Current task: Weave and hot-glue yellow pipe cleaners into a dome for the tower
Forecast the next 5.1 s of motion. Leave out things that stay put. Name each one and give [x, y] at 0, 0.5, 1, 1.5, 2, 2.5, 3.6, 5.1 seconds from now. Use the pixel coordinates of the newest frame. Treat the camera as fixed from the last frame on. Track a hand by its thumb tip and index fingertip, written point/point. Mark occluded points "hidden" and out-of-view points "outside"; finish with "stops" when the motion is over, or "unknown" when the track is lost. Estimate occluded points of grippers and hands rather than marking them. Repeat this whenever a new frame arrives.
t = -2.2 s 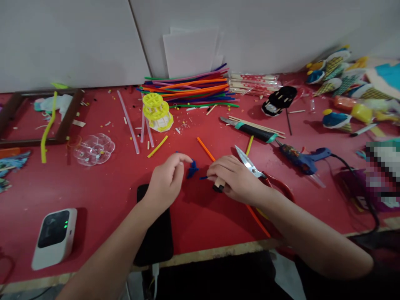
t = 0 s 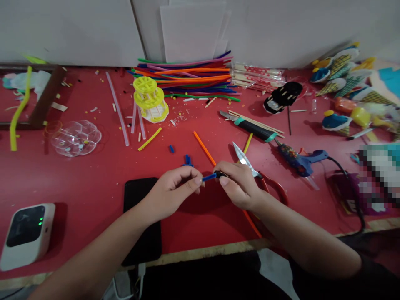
flat wooden stick with black fuzzy tip: [222, 175] [224, 175] [228, 168] [239, 164] [241, 168] [241, 167] [219, 177] [201, 174]
short blue pipe cleaner piece: [209, 177] [207, 174] [206, 173] [203, 169] [202, 169] [202, 169] [163, 151] [163, 151]
left hand: [204, 179]/[198, 190] [201, 177]/[195, 186] [201, 175]/[195, 185] [198, 171]/[194, 182] [199, 172]/[193, 182] [199, 172]/[194, 182] [206, 186]/[200, 170] [200, 176]/[203, 174]
right hand: [218, 177]/[221, 186] [222, 177]/[225, 185] [226, 165]/[226, 181] [236, 152]/[240, 176] [239, 160]/[246, 180] [239, 159]/[247, 180] [209, 189]/[205, 186] [209, 179]/[207, 174]

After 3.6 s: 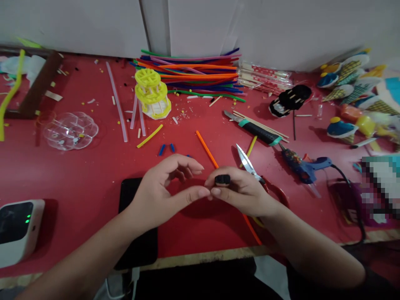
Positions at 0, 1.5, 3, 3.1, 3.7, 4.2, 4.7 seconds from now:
flat wooden stick with black fuzzy tip: [223, 181] [203, 176] [205, 184] [205, 185] [203, 180] [206, 183] [200, 181]
left hand: [209, 190]/[203, 173] [202, 179]/[205, 176] [202, 188]/[203, 188] [203, 189]/[204, 189] [206, 184]/[205, 183] [208, 188]/[209, 184] [206, 188]/[205, 175]
right hand: [211, 193]/[207, 189] [211, 182]/[210, 177] [218, 188]/[213, 187] [218, 188]/[214, 189] [217, 185]/[214, 183] [214, 192]/[212, 186] [214, 189]/[210, 184]

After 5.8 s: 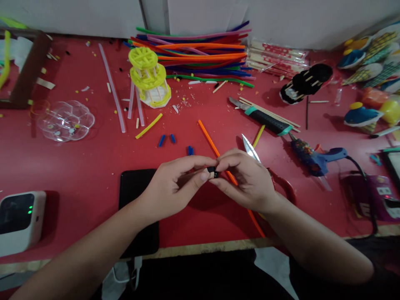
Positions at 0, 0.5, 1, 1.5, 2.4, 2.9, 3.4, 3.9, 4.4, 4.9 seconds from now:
flat wooden stick with black fuzzy tip: [210, 173] [211, 175] [206, 175] [207, 175] [208, 176] [209, 175] [208, 175] [217, 172] [252, 155] [248, 155]
left hand: [209, 176]/[215, 164] [214, 175]/[214, 172] [213, 182]/[210, 186] [212, 181]/[210, 186] [214, 182]/[220, 177] [216, 181]/[224, 176] [215, 181]/[222, 179] [213, 177]/[200, 174] [175, 143]/[180, 152] [174, 146]/[178, 151]
right hand: [212, 179]/[217, 175] [212, 185]/[213, 176] [215, 175]/[216, 173] [216, 175]/[217, 174] [220, 176]/[220, 174] [222, 176]/[221, 173] [221, 174]/[219, 174] [217, 178]/[217, 171] [263, 136]/[244, 171] [250, 137]/[243, 168]

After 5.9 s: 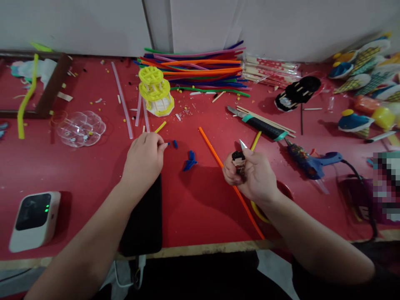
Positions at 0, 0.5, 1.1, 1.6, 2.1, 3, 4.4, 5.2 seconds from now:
flat wooden stick with black fuzzy tip: [238, 161] [239, 161] [228, 168] [225, 169] [224, 169] [224, 170] [234, 157] [234, 158]
short blue pipe cleaner piece: [167, 145] [185, 146] [206, 162] [209, 167] [208, 167] [209, 167] [169, 154] [170, 147]
left hand: [166, 146]/[163, 149] [188, 155]/[181, 146] [204, 170]/[189, 167] [204, 174]/[186, 169] [205, 174]/[187, 170] [202, 170]/[190, 173] [164, 149]/[167, 153] [184, 173]/[183, 172]
right hand: [238, 145]/[235, 174] [240, 143]/[233, 174] [223, 169]/[225, 179] [220, 171]/[221, 180] [220, 171]/[221, 179] [220, 173]/[221, 181] [229, 155]/[227, 168] [230, 152]/[226, 167]

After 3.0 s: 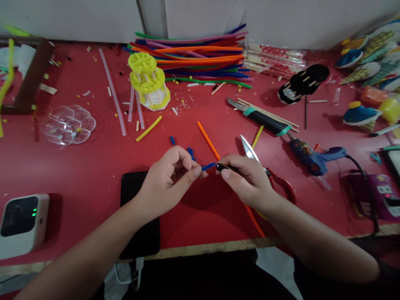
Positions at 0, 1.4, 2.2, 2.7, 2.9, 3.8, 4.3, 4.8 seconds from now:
flat wooden stick with black fuzzy tip: [223, 168] [234, 155] [234, 156] [222, 165] [222, 169] [222, 169] [223, 163] [230, 155]
short blue pipe cleaner piece: [208, 167] [164, 152] [165, 145] [165, 145] [165, 145] hidden hidden hidden
short blue pipe cleaner piece: hidden [185, 164] [186, 165] [202, 165] [203, 166] [205, 168] [203, 167] [170, 155]
left hand: [201, 169]/[187, 173] [159, 146]/[162, 151] [181, 171]/[180, 170] [197, 169]/[196, 168] [195, 168]/[198, 166] [195, 169]/[172, 168] [194, 167]/[171, 166] [163, 151]/[167, 154]
right hand: [220, 171]/[220, 180] [229, 152]/[227, 166] [230, 149]/[225, 165] [218, 167]/[223, 177] [216, 176]/[222, 177] [219, 174]/[233, 167] [218, 167]/[230, 163] [225, 157]/[229, 155]

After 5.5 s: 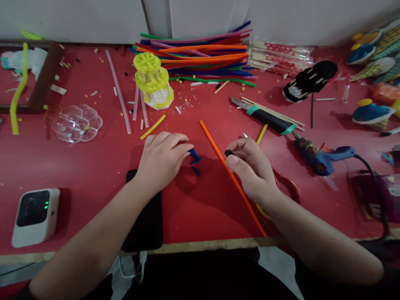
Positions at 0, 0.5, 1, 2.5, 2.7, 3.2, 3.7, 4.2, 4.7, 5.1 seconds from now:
flat wooden stick with black fuzzy tip: [230, 154] [231, 153] [231, 152] [222, 164] [226, 167] [226, 168] [224, 168] [226, 159] [230, 154] [230, 153]
short blue pipe cleaner piece: [193, 153] [183, 150] [180, 149] [204, 160] [204, 161] [208, 165] [209, 165] [203, 161] [172, 144] [172, 146]
left hand: [186, 152]/[192, 151] [174, 150]/[178, 154] [168, 142]/[170, 142] [199, 165]/[200, 161] [199, 163]/[198, 163] [199, 162]/[196, 167] [199, 163]/[197, 168] [191, 158]/[192, 161] [165, 143]/[167, 144] [176, 149]/[179, 147]
right hand: [224, 156]/[227, 155] [227, 154]/[229, 153] [228, 154]/[229, 154] [215, 171]/[219, 170] [219, 171]/[226, 176] [222, 170]/[226, 175] [222, 171]/[225, 176] [223, 162]/[226, 168] [227, 156]/[230, 164] [226, 155]/[229, 163]

